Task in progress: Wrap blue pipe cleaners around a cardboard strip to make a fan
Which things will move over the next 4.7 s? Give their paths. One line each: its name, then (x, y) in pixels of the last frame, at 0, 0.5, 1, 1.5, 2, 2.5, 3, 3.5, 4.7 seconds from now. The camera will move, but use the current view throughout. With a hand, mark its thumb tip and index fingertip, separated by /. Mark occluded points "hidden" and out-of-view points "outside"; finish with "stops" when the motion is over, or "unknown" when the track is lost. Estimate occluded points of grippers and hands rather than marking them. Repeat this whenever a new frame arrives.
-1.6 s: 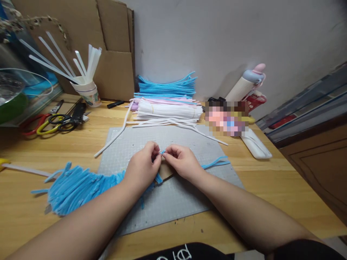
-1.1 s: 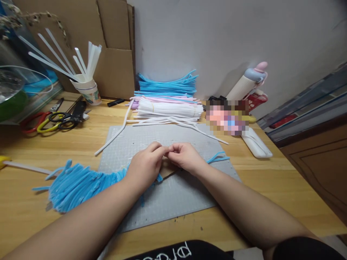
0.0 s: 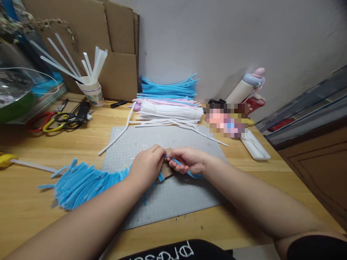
small brown cardboard strip: (167, 168) (165, 171) (167, 166) (167, 167) (167, 168) (167, 167) (167, 168) (167, 162) (162, 139)
left hand: (163, 156)/(165, 157) (161, 158)/(164, 162) (163, 157)/(165, 161) (163, 157)/(165, 163) (162, 159)/(166, 163) (163, 158)/(165, 163) (163, 159)/(165, 164) (166, 174)/(164, 158) (156, 144)/(155, 153)
right hand: (169, 157)/(171, 160) (168, 166)/(170, 165) (168, 159)/(170, 162) (170, 159)/(168, 165) (168, 164)/(171, 164) (171, 160)/(167, 165) (168, 163)/(170, 163) (172, 162)/(170, 162) (161, 153)/(156, 144)

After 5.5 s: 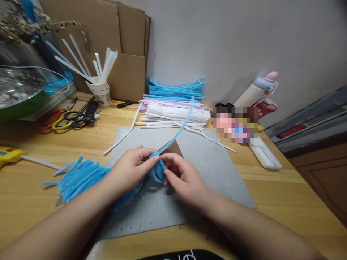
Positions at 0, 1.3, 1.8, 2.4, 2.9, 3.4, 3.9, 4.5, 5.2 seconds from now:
blue looped pipe cleaner fan piece: (108, 182) (107, 183) (103, 184) (100, 183) (101, 184) (100, 183) (102, 183) (100, 183) (97, 183)
small brown cardboard strip: (171, 152) (171, 152) (168, 174) (167, 171) (166, 171) (168, 175) (168, 174) (169, 181) (168, 191)
left hand: (161, 157)/(161, 165) (161, 164)/(160, 167) (161, 169)/(164, 173) (158, 166)/(162, 172) (157, 167)/(158, 171) (161, 166)/(155, 173) (161, 166)/(161, 169) (159, 169)/(162, 170) (159, 174)/(162, 177)
right hand: (166, 170)/(157, 159) (163, 161)/(164, 159) (172, 164)/(166, 170) (188, 156)/(181, 154) (163, 163)/(163, 163) (163, 161)/(158, 163) (163, 161)/(163, 161) (166, 170)/(165, 171) (169, 170)/(164, 180)

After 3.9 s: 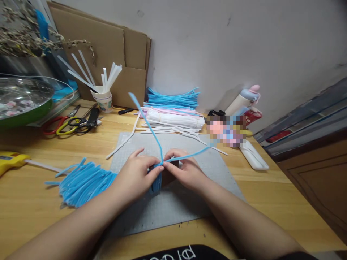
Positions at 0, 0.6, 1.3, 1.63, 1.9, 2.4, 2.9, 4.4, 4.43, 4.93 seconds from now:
small brown cardboard strip: (169, 174) (169, 180) (169, 189) (172, 202) (170, 190) (165, 169) (166, 171) (168, 177) (168, 177) (171, 178)
left hand: (162, 167)/(162, 170) (161, 170)/(163, 171) (161, 175)/(164, 177) (163, 178)/(165, 180) (160, 170)/(159, 174) (156, 166)/(155, 168) (158, 166)/(157, 169) (161, 165)/(158, 169) stops
right hand: (164, 163)/(164, 163) (167, 170)/(166, 172) (170, 170)/(165, 179) (170, 177)/(164, 177) (183, 156)/(178, 143) (177, 216)/(165, 215) (166, 165)/(163, 165) (170, 165)/(170, 167) (170, 165)/(171, 166) (174, 165)/(175, 165)

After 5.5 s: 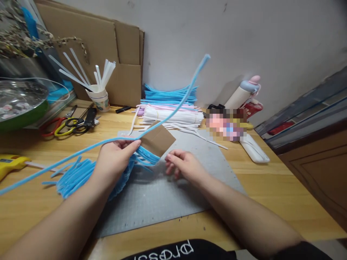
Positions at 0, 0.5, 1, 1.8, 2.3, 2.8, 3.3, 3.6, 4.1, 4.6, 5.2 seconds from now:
blue looped pipe cleaner fan piece: (100, 176) (103, 176) (103, 176) (107, 176) (106, 176) (110, 179) (109, 194) (138, 182) (141, 180) (139, 173) (133, 172)
small brown cardboard strip: (158, 142) (163, 143) (163, 144) (174, 153) stops
left hand: (144, 141)/(144, 140) (148, 142)/(147, 141) (149, 143)/(149, 142) (155, 152)/(152, 155) (150, 181)/(146, 155) (126, 190)/(134, 175) (151, 159)/(151, 162) (158, 160)/(157, 160) (139, 178)/(142, 156) (119, 187)/(139, 169) (167, 170)/(166, 170)
right hand: (167, 158)/(169, 165) (165, 161)/(153, 161) (160, 167)/(155, 159) (181, 144)/(181, 143) (155, 169)/(148, 161) (157, 171)/(149, 165) (182, 152)/(171, 155) (176, 168)/(173, 157) (176, 165)/(175, 161) (176, 165)/(174, 161) (168, 175)/(170, 163)

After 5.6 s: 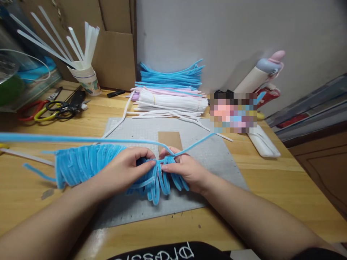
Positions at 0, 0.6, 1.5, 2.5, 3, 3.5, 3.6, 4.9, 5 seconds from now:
left hand: (157, 161)/(156, 166) (157, 163)/(154, 163) (155, 156)/(153, 156) (158, 159)/(156, 160) (157, 159)/(156, 159) (156, 158)/(156, 159) (157, 159)/(157, 158) (160, 165)/(159, 162) (160, 164)/(159, 161)
right hand: (161, 168)/(161, 157) (160, 167)/(161, 154) (155, 176)/(153, 162) (162, 159)/(169, 155) (162, 158)/(168, 153) (161, 158)/(168, 154) (159, 161)/(166, 156) (157, 167)/(160, 162) (157, 167)/(159, 161)

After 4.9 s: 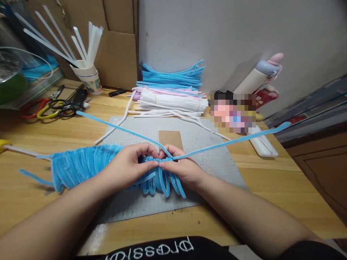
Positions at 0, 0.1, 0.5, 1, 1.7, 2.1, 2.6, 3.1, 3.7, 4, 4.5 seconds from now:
left hand: (162, 162)/(161, 159) (161, 161)/(161, 159) (160, 162)/(161, 161) (161, 160)/(159, 159) (158, 160)/(158, 161) (158, 158)/(156, 158) (156, 156)/(154, 158) (156, 157)/(156, 158) stops

